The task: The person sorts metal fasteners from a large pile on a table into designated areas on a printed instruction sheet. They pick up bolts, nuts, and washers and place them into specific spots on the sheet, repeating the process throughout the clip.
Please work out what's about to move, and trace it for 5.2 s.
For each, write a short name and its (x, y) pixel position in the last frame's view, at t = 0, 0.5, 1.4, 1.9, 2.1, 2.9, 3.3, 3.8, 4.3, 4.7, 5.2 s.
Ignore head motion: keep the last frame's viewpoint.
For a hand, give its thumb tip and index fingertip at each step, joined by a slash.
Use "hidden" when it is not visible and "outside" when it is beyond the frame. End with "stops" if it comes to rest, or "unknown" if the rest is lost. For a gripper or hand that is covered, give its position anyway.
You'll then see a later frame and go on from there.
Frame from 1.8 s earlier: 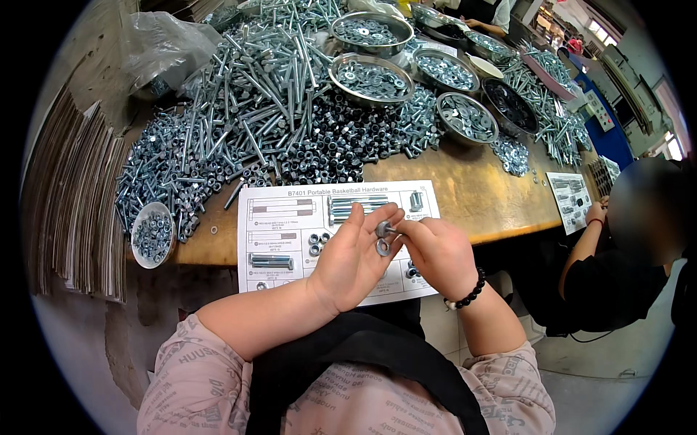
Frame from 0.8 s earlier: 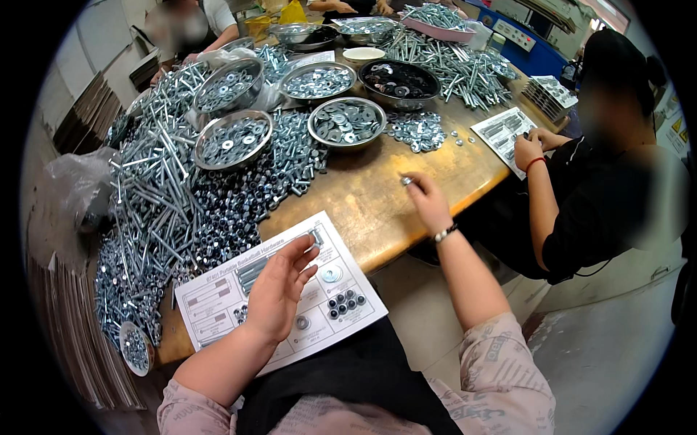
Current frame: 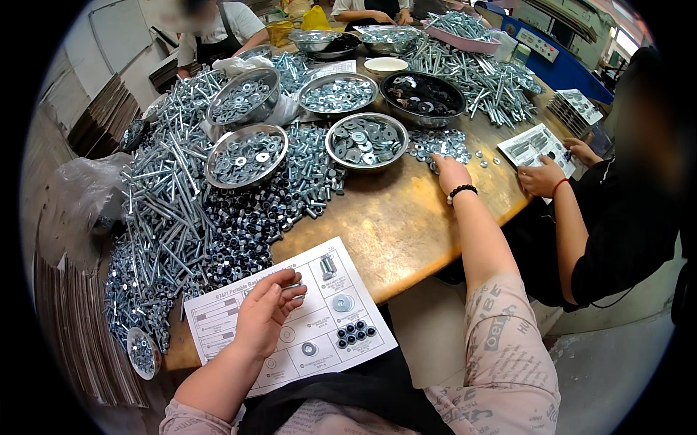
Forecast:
printed hardware sheet with fasteners: (290, 318) (290, 318) (290, 318) (290, 318) (290, 318) (290, 318) (290, 318) (294, 315) (291, 323) (342, 301) (411, 261)
stack of small washers: (433, 165) (444, 166) (285, 354) (265, 366) (264, 367) (268, 364) (268, 367) (264, 369) (256, 375) (305, 354) (397, 306)
thin metal rod: hidden hidden hidden (257, 371) (257, 370) (258, 369) (259, 368) (336, 349) (418, 315) (473, 284) hidden
left hand: (275, 284)/(291, 272) (210, 293)/(219, 280) (195, 309)/(196, 293) (198, 309)/(198, 291) (198, 308)/(199, 292) (254, 382)/(245, 364) (252, 383)/(247, 365) (198, 309)/(197, 292) (187, 313)/(188, 298) (225, 299)/(230, 277) (311, 256)/(311, 234)
right hand: (441, 165)/(432, 158) (445, 168)/(447, 161) (278, 363)/(267, 356) (262, 367)/(256, 364) (269, 369)/(263, 364) (269, 368)/(263, 366) (271, 367)/(265, 364) (416, 321)/(410, 308) (409, 330)/(406, 315) (462, 288)/(454, 281) (522, 249)/(517, 242)

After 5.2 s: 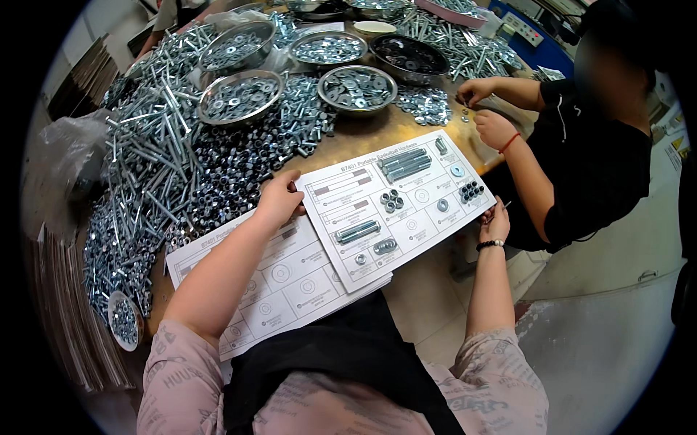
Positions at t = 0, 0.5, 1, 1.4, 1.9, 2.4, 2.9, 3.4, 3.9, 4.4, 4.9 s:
printed hardware sheet with fasteners: (394, 207) (421, 191) (423, 191) (418, 188) (467, 130) stops
printed hardware sheet: (278, 285) (278, 285) (278, 285) (278, 285) (247, 271) (262, 279) (272, 275) (280, 271) stops
stack of small washers: (384, 247) (414, 226) (414, 225) (416, 221) (427, 217) (439, 213) hidden hidden hidden hidden hidden
short silver bolt: hidden hidden hidden hidden hidden hidden hidden hidden hidden (301, 136) (295, 214)
left hand: (301, 196)/(300, 176) (341, 181)/(337, 167) (339, 176)/(334, 162) (357, 169)/(348, 157) (278, 206)/(279, 183) (195, 292)/(179, 272) (199, 287)/(184, 269) (190, 286)/(177, 267) (190, 288)/(180, 271) (178, 281)/(168, 264) (297, 221)/(297, 209)
right hand: (500, 201)/(495, 196) (492, 214)/(492, 210) (343, 346)/(358, 334) (328, 342)/(341, 331) (337, 156)/(335, 149) (352, 213)/(354, 191) (289, 190)/(284, 178) (281, 181)/(283, 170) (298, 150)/(298, 144) (302, 144)/(303, 132) (325, 210)/(320, 197)

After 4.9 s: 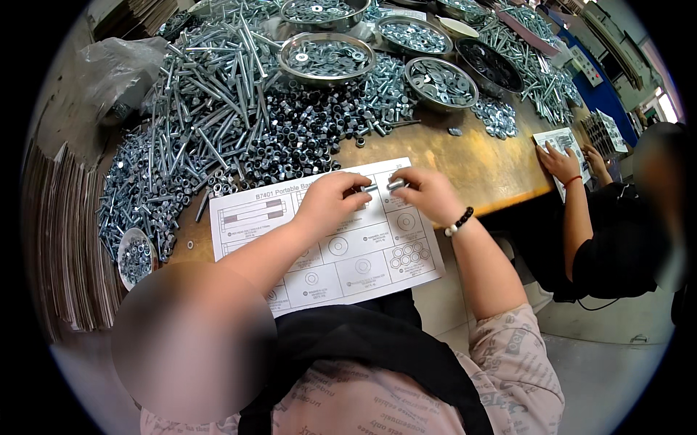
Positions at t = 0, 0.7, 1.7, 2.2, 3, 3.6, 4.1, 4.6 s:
short silver bolt: (369, 189) (393, 185) stops
bunch of long silver bolts: hidden hidden hidden (183, 86) (184, 121) (337, 202) (301, 216) (315, 215)
bunch of long silver bolts: hidden hidden hidden (238, 100) (287, 95) (393, 157) (306, 194) (311, 182)
left hand: (366, 196)/(366, 184) (393, 197)/(392, 180) (213, 119)/(216, 101) (225, 95)/(230, 86) (238, 121)/(238, 125) (352, 209)/(347, 191) (297, 230)/(294, 200) (310, 234)/(308, 206)
right hand: (395, 193)/(392, 179) (403, 177)/(399, 172) (270, 107)/(277, 97) (257, 117)/(282, 98) (306, 108)/(313, 97) (400, 149)/(407, 117) (327, 187)/(324, 179) (330, 193)/(338, 186)

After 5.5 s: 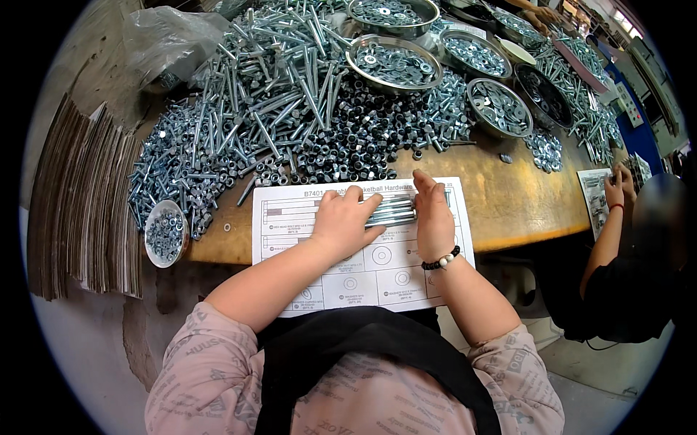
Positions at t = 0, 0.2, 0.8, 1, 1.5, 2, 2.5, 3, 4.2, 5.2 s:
bunch of long silver bolts: (389, 216) (391, 216) (381, 215) (379, 218) (355, 220) stops
bunch of long silver bolts: (391, 202) (394, 203) (381, 201) (378, 203) (355, 206) stops
pair of hex nuts: hidden hidden hidden hidden hidden hidden (277, 170) (280, 172) (346, 255) (348, 255)
pair of hex nuts: hidden hidden hidden hidden hidden hidden (264, 170) (260, 175) (309, 212) (341, 243)
left hand: (377, 231)/(378, 200) (380, 229)/(379, 195) (335, 183)/(347, 174) (332, 177)/(343, 168) (216, 216)/(205, 197) (261, 186)/(272, 176) (260, 186)/(268, 178) (257, 191)/(261, 183) (302, 216)/(304, 201) (331, 254)/(324, 223)

